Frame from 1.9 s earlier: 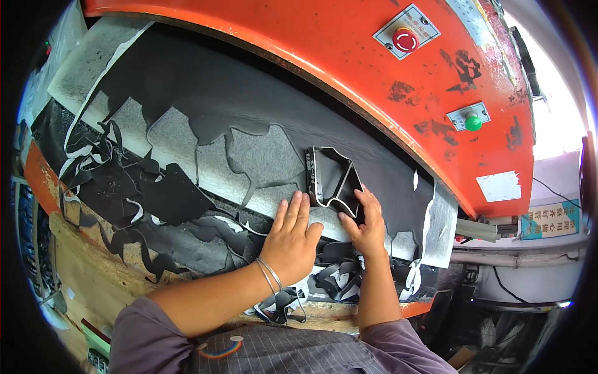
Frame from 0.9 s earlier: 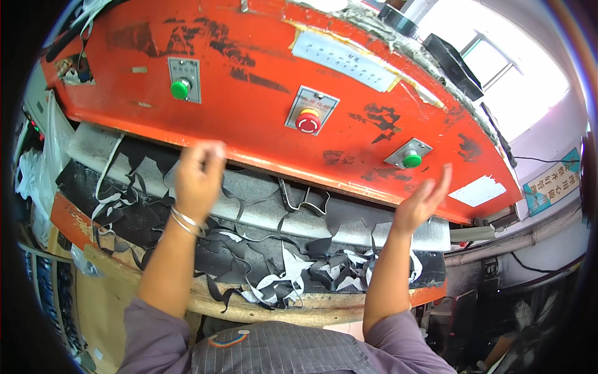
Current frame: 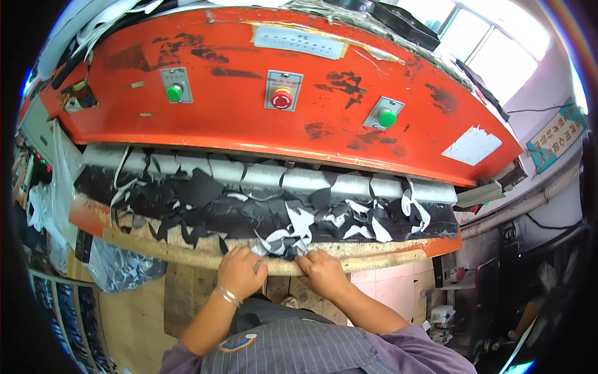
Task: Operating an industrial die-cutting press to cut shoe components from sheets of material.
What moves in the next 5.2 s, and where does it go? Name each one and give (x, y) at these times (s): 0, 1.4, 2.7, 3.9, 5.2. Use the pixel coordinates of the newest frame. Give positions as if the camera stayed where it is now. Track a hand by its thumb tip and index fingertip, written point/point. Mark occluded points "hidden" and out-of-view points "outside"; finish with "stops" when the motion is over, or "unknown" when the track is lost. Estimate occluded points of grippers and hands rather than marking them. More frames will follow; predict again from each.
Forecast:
sliding press table with wooden handrail: (266, 210) (284, 217) stops
left hand: (264, 265)/(260, 264) (293, 166)/(281, 156) (335, 220)/(329, 200) (329, 212)/(321, 201) (316, 200)/(318, 190)
right hand: (304, 277)/(300, 258) (328, 183)/(340, 163) (337, 194)/(344, 165) (346, 162)/(346, 160) (346, 190)/(353, 172)

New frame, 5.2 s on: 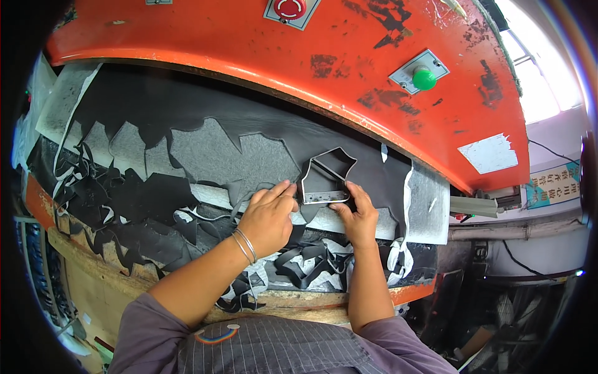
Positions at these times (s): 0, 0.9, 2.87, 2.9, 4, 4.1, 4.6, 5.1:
metal cutting die: (328, 178) (327, 178) (320, 163) (319, 165) (324, 171) stops
left hand: (287, 218)/(293, 206) (296, 237)/(301, 219) (272, 182)/(276, 169) (275, 184)/(280, 171) (279, 175)/(289, 165) (277, 177)/(288, 167) (280, 176)/(290, 164) (282, 209)/(289, 200)
right hand: (332, 206)/(348, 184) (325, 210)/(346, 174) (337, 174)/(341, 179) (336, 175)/(339, 181) (312, 209)/(340, 173) (314, 211)/(340, 175) (310, 205)/(339, 172) (318, 211)/(340, 175)

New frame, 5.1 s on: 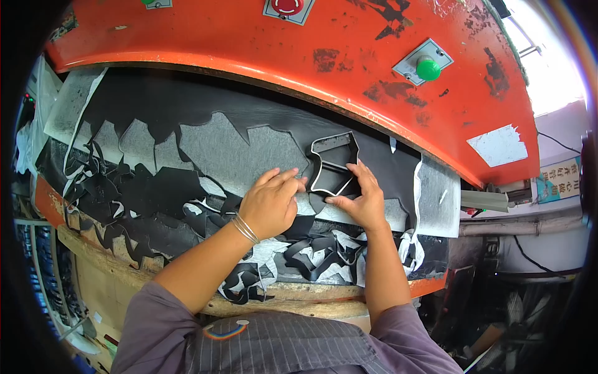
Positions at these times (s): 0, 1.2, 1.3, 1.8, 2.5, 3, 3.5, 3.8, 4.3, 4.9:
metal cutting die: (334, 164) (330, 160) (331, 160) (344, 163) (344, 163) (344, 163) (354, 152) (398, 147) (374, 151) (371, 159)
sliding press table with wooden handrail: (252, 224) (252, 224) (252, 224) (252, 224) (254, 208) (270, 201) (283, 211) stops
cut black shoe piece with grey backing: hidden hidden hidden hidden hidden hidden (328, 148) (334, 172) (274, 219) hidden
left hand: (292, 200)/(299, 191) (292, 178)/(298, 165) (292, 179)/(298, 166) (136, 84)/(142, 86) (295, 312)/(289, 300) (297, 287)/(287, 284) (330, 122)/(333, 138) (337, 177)/(328, 179) (276, 224)/(271, 226) (347, 182)/(341, 150)
right hand: (328, 202)/(350, 166) (330, 196)/(347, 160) (330, 198)/(348, 161) (381, 187)/(416, 156) (309, 314)/(316, 293) (317, 245)/(337, 206) (348, 166)/(345, 151) (380, 165)/(375, 158) (364, 175)/(364, 162) (360, 194)/(394, 165)

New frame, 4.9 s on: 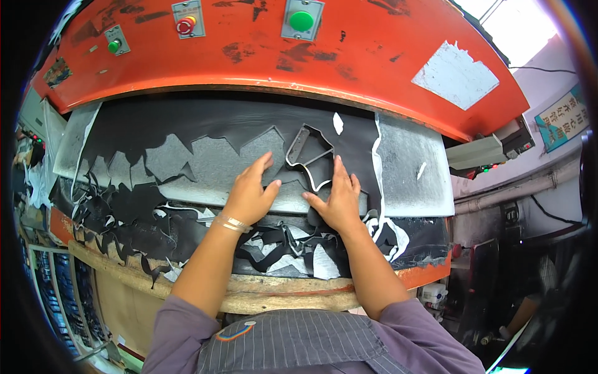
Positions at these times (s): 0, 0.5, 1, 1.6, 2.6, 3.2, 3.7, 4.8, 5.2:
left hand: (278, 185)/(269, 154) (284, 185)/(281, 156) (284, 186)/(282, 175) (283, 174)/(286, 162) (282, 176)/(284, 165) (280, 177)/(281, 168) (286, 187)/(286, 174) (227, 160)/(225, 153) (64, 109)/(71, 123)
right hand: (307, 195)/(342, 158) (312, 193)/(344, 151) (309, 195)/(332, 179) (330, 163)/(331, 139) (317, 192)/(336, 158) (308, 191)/(326, 159) (317, 192)/(328, 163) (314, 203)/(341, 157) (281, 101)/(310, 92)

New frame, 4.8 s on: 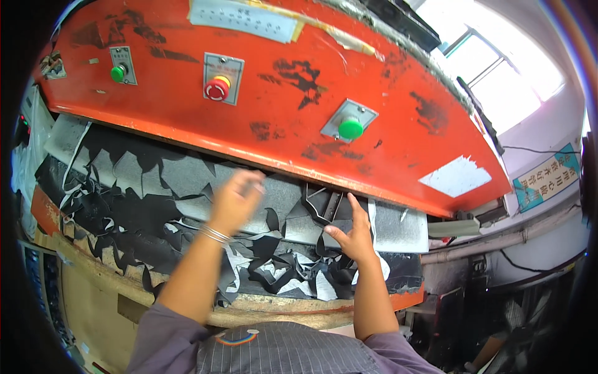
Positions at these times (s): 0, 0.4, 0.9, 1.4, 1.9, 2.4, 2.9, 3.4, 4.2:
metal cutting die: (322, 202) (322, 202) (322, 202) (322, 202) (329, 215) (350, 197) (359, 206) (354, 201) (356, 207)
sliding press table with wooden handrail: (234, 243) (234, 243) (235, 237) (271, 238) (282, 260) stops
cut black shoe piece with grey backing: hidden hidden hidden hidden (304, 202) (334, 286) (343, 303) stops
left hand: (254, 186)/(252, 179) (90, 84)/(92, 105) (282, 322)/(279, 318) (285, 281)/(281, 285) (306, 182)/(303, 183) (327, 298)/(336, 293) (337, 247)/(334, 227) (339, 234)/(338, 223) (340, 238)/(339, 227)
right hand: (323, 231)/(347, 194) (338, 150)/(357, 146) (281, 331)/(290, 312) (306, 255)/(317, 227) (331, 227)/(329, 206) (346, 219)/(345, 190) (364, 189)/(362, 186) (362, 218)/(370, 208) (358, 238)/(376, 217)

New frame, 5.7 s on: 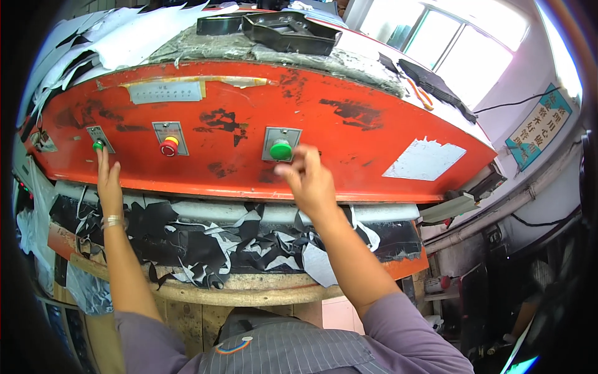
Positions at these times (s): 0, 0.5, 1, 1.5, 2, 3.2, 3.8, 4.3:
metal cutting die: hidden hidden (338, 170) (334, 191) (334, 268) (237, 277) (283, 264) (283, 264)
sliding press table with wooden handrail: (234, 243) (239, 239) (217, 245) stops
large black material sheet: (208, 163) (208, 163) (208, 163) (208, 163) (208, 163) (208, 163) (208, 163) (222, 168)
cut black shoe piece with grey backing: (320, 266) (326, 268) (326, 270) (328, 215) (275, 263) (71, 235) (56, 219) hidden
cut black shoe piece with grey backing: hidden hidden hidden hidden hidden hidden (147, 248) (68, 222)
left hand: (115, 165)/(106, 148) (318, 277)/(321, 255) (313, 276)/(314, 263) (320, 223)/(314, 212) (266, 268)/(251, 255) (90, 245)/(89, 246) (137, 239)/(137, 226) (75, 212)/(69, 206)
right hand: (277, 173)/(292, 157) (285, 299)/(285, 291) (322, 255)/(320, 245) (333, 219)/(333, 204) (339, 290)/(330, 261) (226, 285)/(228, 269) (156, 247)/(164, 239) (329, 187)/(347, 186)

